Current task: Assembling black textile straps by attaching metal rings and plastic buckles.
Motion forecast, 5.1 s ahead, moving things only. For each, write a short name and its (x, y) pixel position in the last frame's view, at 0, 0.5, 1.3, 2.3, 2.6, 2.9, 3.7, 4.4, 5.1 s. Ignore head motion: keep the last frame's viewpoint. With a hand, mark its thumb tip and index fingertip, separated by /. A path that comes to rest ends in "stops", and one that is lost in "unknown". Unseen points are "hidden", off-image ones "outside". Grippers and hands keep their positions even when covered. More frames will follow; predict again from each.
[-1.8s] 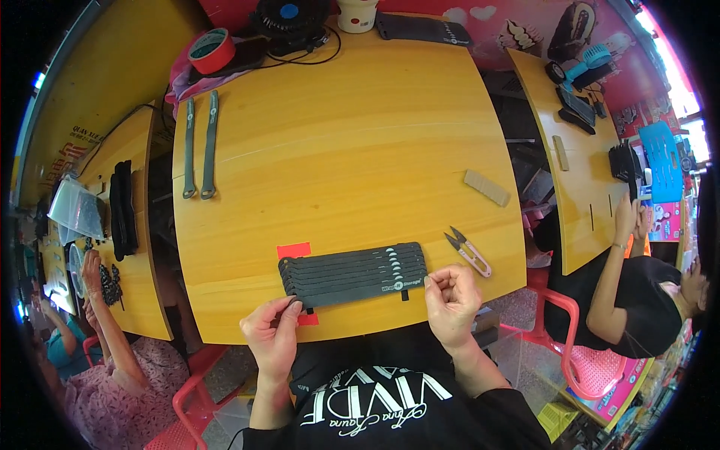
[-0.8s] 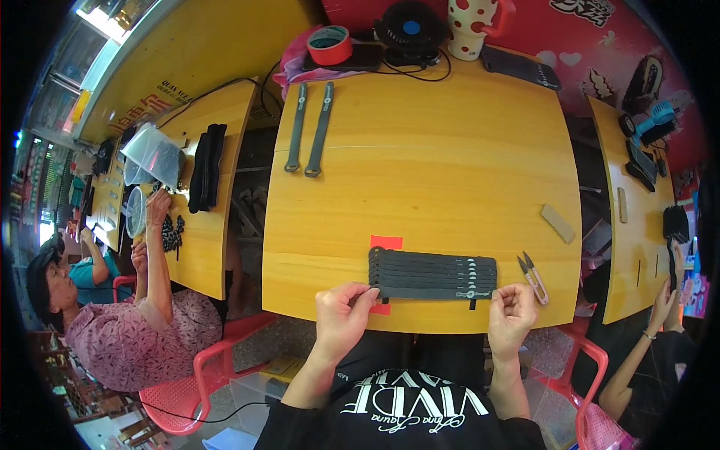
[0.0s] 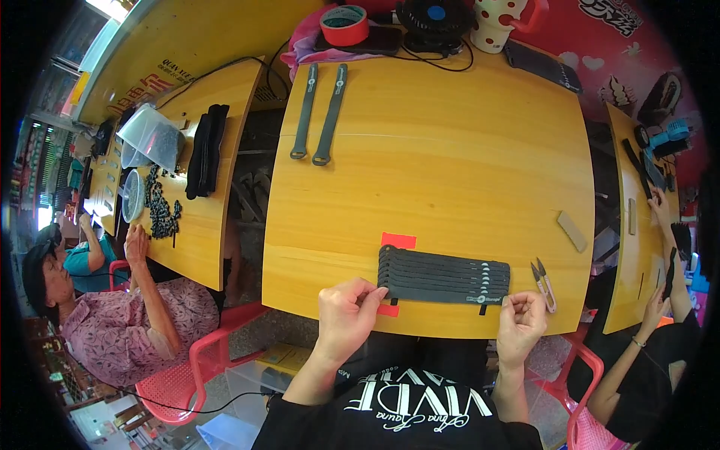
black strap with white logo: (332, 114) (332, 114) (332, 114) (332, 104) (363, 124) (476, 226) (447, 329) (446, 303) (450, 303)
left hand: (383, 289)/(376, 293) (380, 289)/(372, 296) (400, 293)/(386, 262) (327, 143)/(322, 142) (331, 154)/(329, 146) (397, 244)/(395, 244) (387, 313)/(387, 308) (380, 300)/(380, 291) (380, 299)/(380, 291)
right hand: (507, 300)/(513, 301) (506, 301)/(512, 302) (517, 279)/(521, 280) (504, 251)/(517, 240) (506, 253)/(518, 242) (486, 294)/(506, 270) (500, 321)/(504, 315) (501, 307)/(514, 295) (501, 306)/(514, 297)

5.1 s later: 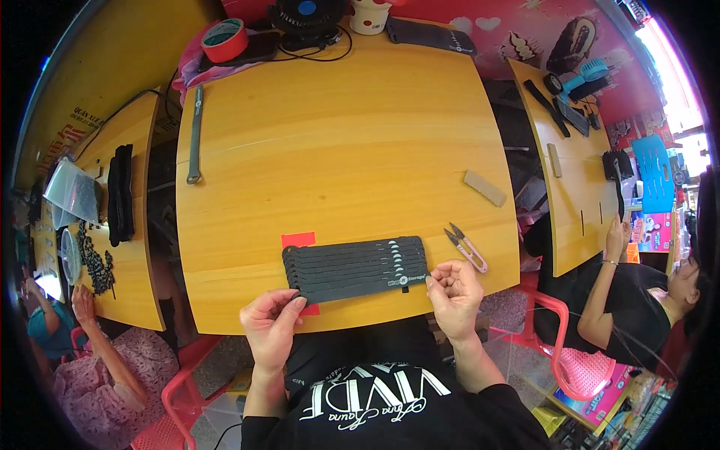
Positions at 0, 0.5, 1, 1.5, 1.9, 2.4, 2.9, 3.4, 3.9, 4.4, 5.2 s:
black strap with white logo: (364, 289) (363, 289) (361, 291) (355, 290) (358, 290) (367, 288) (463, 310) (415, 358) (362, 295) (362, 287) (358, 289)
left hand: (300, 301)/(298, 294) (301, 300)/(298, 295) (302, 299)/(301, 297) (300, 295)/(297, 296) (303, 295)/(295, 294) (320, 322)/(317, 312) (522, 350)/(531, 343) (356, 346)/(358, 333) (295, 306)/(294, 294) stops
right hand: (429, 279)/(439, 267) (428, 279)/(438, 266) (432, 278)/(443, 266) (434, 278)/(443, 268) (437, 280)/(448, 272) (430, 281)/(434, 274) (455, 270)/(448, 262) (467, 337)/(461, 333) (429, 284)/(427, 276) stops

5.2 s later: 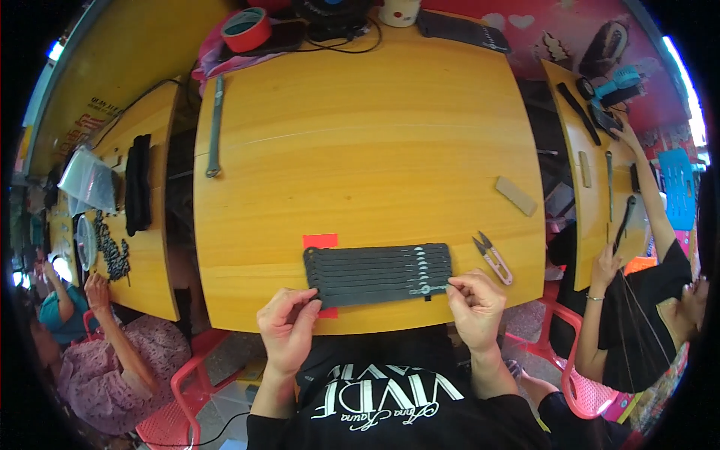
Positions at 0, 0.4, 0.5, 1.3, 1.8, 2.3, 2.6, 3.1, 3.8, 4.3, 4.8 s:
black strap with white logo: (215, 126) (215, 126) (215, 126) (215, 126) (215, 126) (215, 126) (215, 126) (170, 168) (395, 328) (391, 302) (390, 304)
left hand: (315, 304)/(314, 294) (322, 300)/(314, 288) (323, 299)/(314, 290) (325, 296)/(315, 293) (324, 295)/(312, 293) (318, 285)/(307, 290) (243, 190)/(233, 197) (203, 195)/(202, 190) (335, 325)/(338, 322) (320, 307)/(322, 304) (318, 310)/(320, 306)
right hand: (451, 288)/(452, 282) (456, 286)/(457, 283) (455, 286)/(457, 283) (456, 286)/(458, 283) (456, 285)/(458, 283) (454, 274)/(460, 275) (462, 266)/(464, 270) (384, 351)/(379, 330) (453, 309)/(456, 304) (454, 295)/(455, 288) (454, 295)/(465, 286)

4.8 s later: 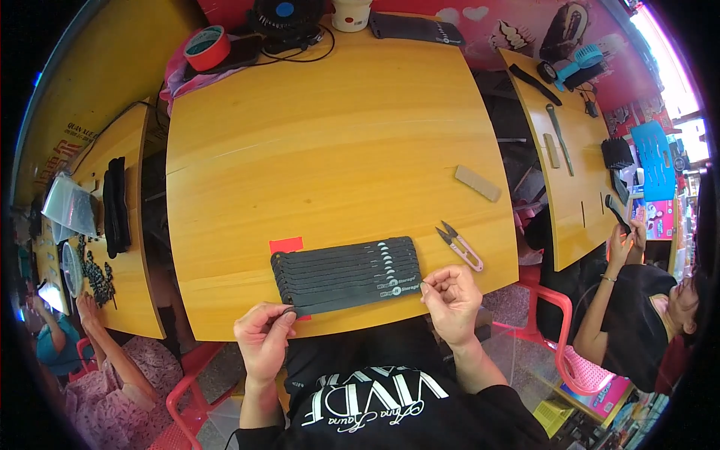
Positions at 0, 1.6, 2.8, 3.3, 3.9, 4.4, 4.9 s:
black strap with white logo: (356, 301) (357, 297) (356, 297) (355, 296) (358, 294) (348, 294) (384, 297)
left hand: (291, 315)/(292, 311) (295, 311)/(295, 307) (293, 305)/(290, 307) (290, 303)/(282, 308) (390, 272)/(414, 248) (397, 271)/(412, 241) (398, 272)/(414, 241)
right hand: (423, 287)/(434, 277) (422, 277)/(435, 273) (425, 279)/(436, 275) (425, 281)/(437, 277) (421, 278)/(432, 275) (413, 303)/(419, 317) (400, 329)/(409, 344)

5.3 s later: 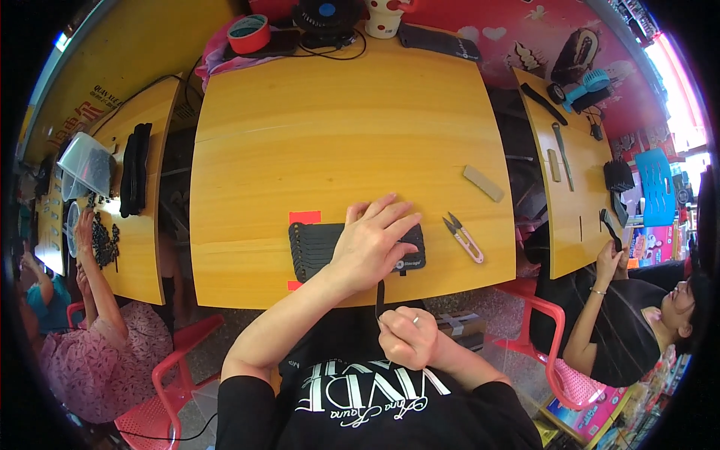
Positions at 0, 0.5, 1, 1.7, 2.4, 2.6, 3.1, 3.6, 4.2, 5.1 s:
black strap with white logo: (380, 288) (352, 303) (371, 277) (370, 275) (369, 275) (369, 276) (358, 274) stops
left hand: (407, 255)/(416, 223) (353, 287)/(386, 253) (344, 292)/(370, 277) (341, 294)/(363, 281) (344, 295)/(359, 284) (347, 297)/(360, 287) (312, 276)/(309, 239) (320, 240)/(301, 200) (369, 251)/(362, 199) (301, 245)/(278, 214)
right hand: (380, 337)/(388, 339) (354, 367)/(355, 356) (432, 281)/(444, 283) (428, 272)/(439, 277) (426, 271)/(439, 277) (426, 271)/(438, 275) (440, 247)/(444, 246) (410, 213)/(414, 195) (384, 209)/(402, 181) (419, 225)/(423, 209)

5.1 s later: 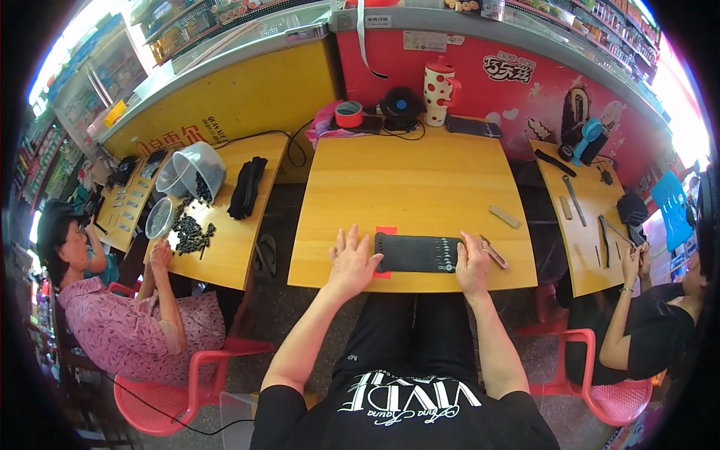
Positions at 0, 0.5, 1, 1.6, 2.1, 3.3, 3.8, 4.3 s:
stack of black straps: (420, 253) (420, 253) (419, 256) (455, 259) (492, 254) (447, 182) (444, 172) (434, 203)
left hand: (379, 256)/(365, 235) (391, 245)/(383, 239) (386, 244)/(381, 238) (466, 300)/(468, 286) (477, 240)/(480, 235) (417, 194)/(405, 175) (411, 179)/(409, 169) (383, 216)/(382, 216)
right hand: (463, 246)/(465, 235) (458, 254)/(461, 240) (452, 255)/(455, 242) (463, 257)/(457, 240) (502, 264)/(501, 250) (473, 186)/(484, 176) (472, 185)/(480, 171) (472, 214)/(472, 221)

